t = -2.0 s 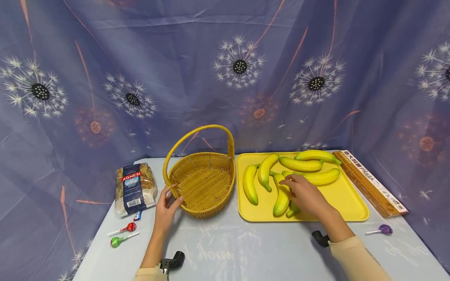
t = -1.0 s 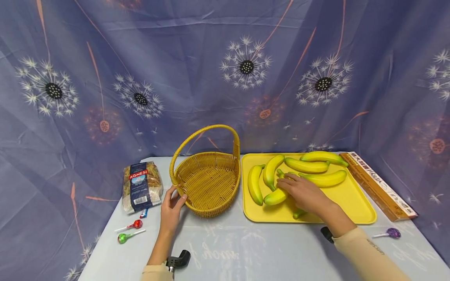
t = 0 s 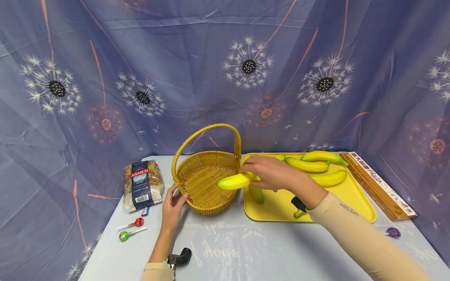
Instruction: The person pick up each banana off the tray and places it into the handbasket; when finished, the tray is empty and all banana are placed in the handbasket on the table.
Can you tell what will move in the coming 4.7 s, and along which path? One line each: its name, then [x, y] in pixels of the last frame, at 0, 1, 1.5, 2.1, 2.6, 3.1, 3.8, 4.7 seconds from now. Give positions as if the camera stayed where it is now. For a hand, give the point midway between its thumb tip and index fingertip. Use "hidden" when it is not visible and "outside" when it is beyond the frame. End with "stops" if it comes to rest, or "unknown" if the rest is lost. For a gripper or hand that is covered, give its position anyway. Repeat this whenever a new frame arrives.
yellow banana: [238, 181] [204, 191] [204, 195] [208, 200] [209, 200] [217, 197] stops
yellow banana: [257, 193] [257, 193] [257, 193] [257, 193] [257, 193] [257, 193] [257, 193] [246, 182]
right hand: [246, 182] [213, 185] [212, 188] [215, 192] [220, 189] [224, 176] [252, 167] [255, 172]

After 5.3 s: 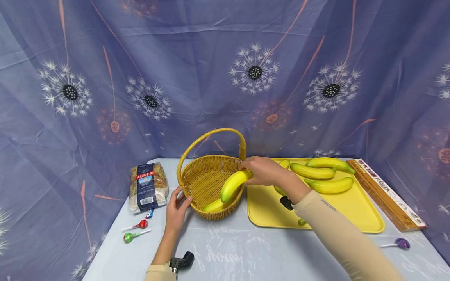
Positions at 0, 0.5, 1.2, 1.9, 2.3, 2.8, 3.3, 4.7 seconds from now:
yellow banana: [234, 183] [213, 174] [205, 169] [202, 170] [203, 171] [202, 173] [206, 173] [210, 173]
yellow banana: [283, 165] [283, 165] [283, 165] [283, 165] [283, 165] [283, 165] [283, 165] [281, 178]
right hand: [242, 179] [217, 171] [213, 170] [211, 166] [212, 169] [210, 169] [207, 172] [281, 177]

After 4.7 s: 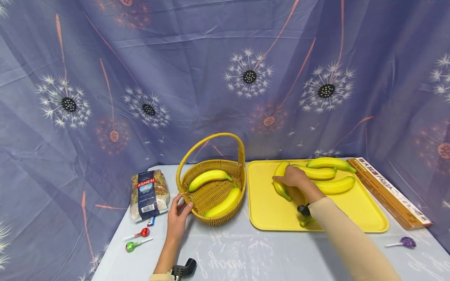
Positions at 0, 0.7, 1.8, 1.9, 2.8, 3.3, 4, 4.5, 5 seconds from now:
yellow banana: [279, 180] [268, 179] [234, 188] [231, 186] [206, 191] [207, 195] [203, 193] [203, 193] [202, 189]
right hand: [280, 179] [270, 177] [224, 179] [221, 176] [212, 186] stops

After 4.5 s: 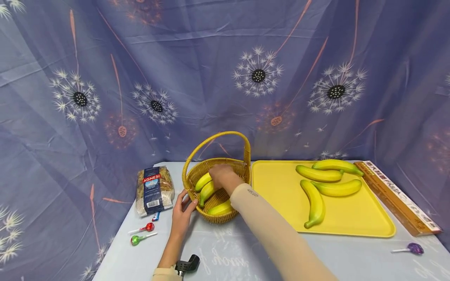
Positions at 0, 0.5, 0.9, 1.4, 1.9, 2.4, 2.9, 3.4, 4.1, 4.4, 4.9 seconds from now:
yellow banana: [316, 203] [316, 203] [316, 203] [316, 203] [316, 203] [323, 207] [321, 209] [313, 209] [297, 210] [288, 204] [262, 191]
right hand: [213, 181] [215, 182] [227, 173] [279, 181] [309, 194] [319, 196] [313, 198] [316, 201] [306, 208] [296, 202] [270, 189]

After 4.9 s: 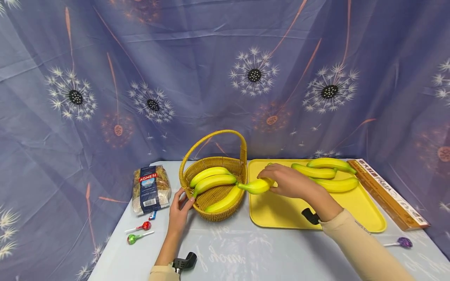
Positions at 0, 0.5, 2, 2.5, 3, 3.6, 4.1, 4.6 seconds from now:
yellow banana: [258, 187] [230, 175] [207, 197] [214, 194] stops
right hand: [266, 187] [237, 177] [215, 197] [215, 180] [225, 184] [226, 183] [247, 169] [287, 163]

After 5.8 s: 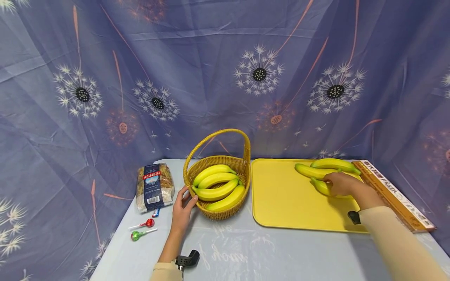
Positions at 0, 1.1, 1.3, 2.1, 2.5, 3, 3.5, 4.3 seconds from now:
yellow banana: [330, 190] [277, 182] [258, 176] [215, 181] [203, 192] stops
right hand: [328, 189] [266, 168] [249, 160] [206, 167] [196, 177] [195, 178] [200, 171] [272, 162]

